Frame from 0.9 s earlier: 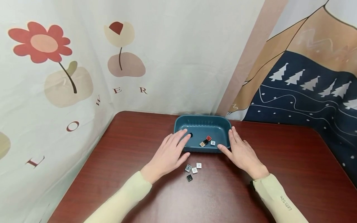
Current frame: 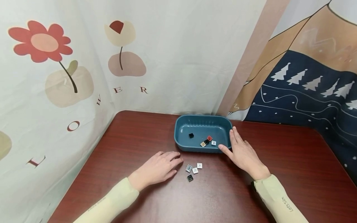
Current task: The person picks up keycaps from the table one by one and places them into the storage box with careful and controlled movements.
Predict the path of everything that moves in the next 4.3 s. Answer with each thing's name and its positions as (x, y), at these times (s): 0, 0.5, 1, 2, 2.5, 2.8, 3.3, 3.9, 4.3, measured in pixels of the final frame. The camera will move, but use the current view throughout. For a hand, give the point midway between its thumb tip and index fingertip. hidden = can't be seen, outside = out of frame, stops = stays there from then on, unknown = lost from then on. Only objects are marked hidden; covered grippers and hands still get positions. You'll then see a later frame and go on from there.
left hand: (174, 166) (169, 167) (175, 164) (189, 144) (190, 138) (189, 139) (189, 138) (189, 136) (187, 133)

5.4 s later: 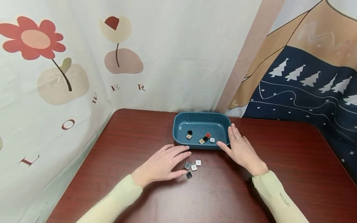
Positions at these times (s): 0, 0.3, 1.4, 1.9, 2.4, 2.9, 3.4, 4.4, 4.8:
left hand: (183, 164) (185, 169) (183, 169) (179, 168) (179, 163) (185, 151) (187, 140) (187, 138) (189, 137)

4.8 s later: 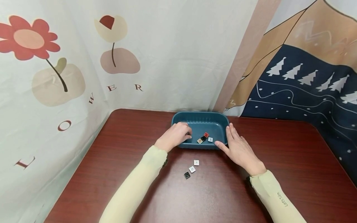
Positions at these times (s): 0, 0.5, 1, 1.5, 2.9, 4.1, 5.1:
left hand: (187, 137) (189, 134) (188, 133) (187, 145) (187, 174) (182, 175) (179, 172)

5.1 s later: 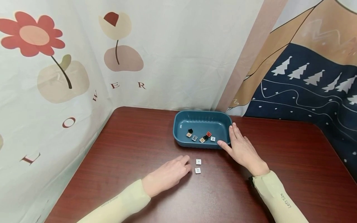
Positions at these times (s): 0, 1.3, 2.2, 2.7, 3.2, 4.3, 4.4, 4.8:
left hand: (181, 170) (184, 137) (183, 132) (183, 132) (186, 132) (194, 164) (195, 167) (197, 177)

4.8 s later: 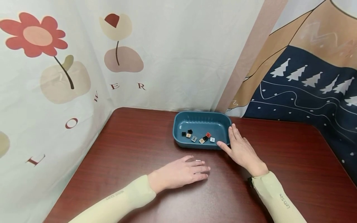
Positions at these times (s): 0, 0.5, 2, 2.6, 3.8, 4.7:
left hand: (197, 178) (199, 180) (183, 176) (185, 160) (186, 135) (184, 137)

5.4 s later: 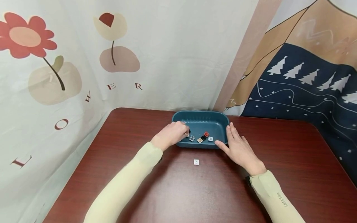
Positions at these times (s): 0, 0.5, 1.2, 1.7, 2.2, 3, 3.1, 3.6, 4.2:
left hand: (182, 136) (190, 135) (197, 163) (199, 175) (199, 176) (190, 169) (189, 169) (187, 169) (187, 164)

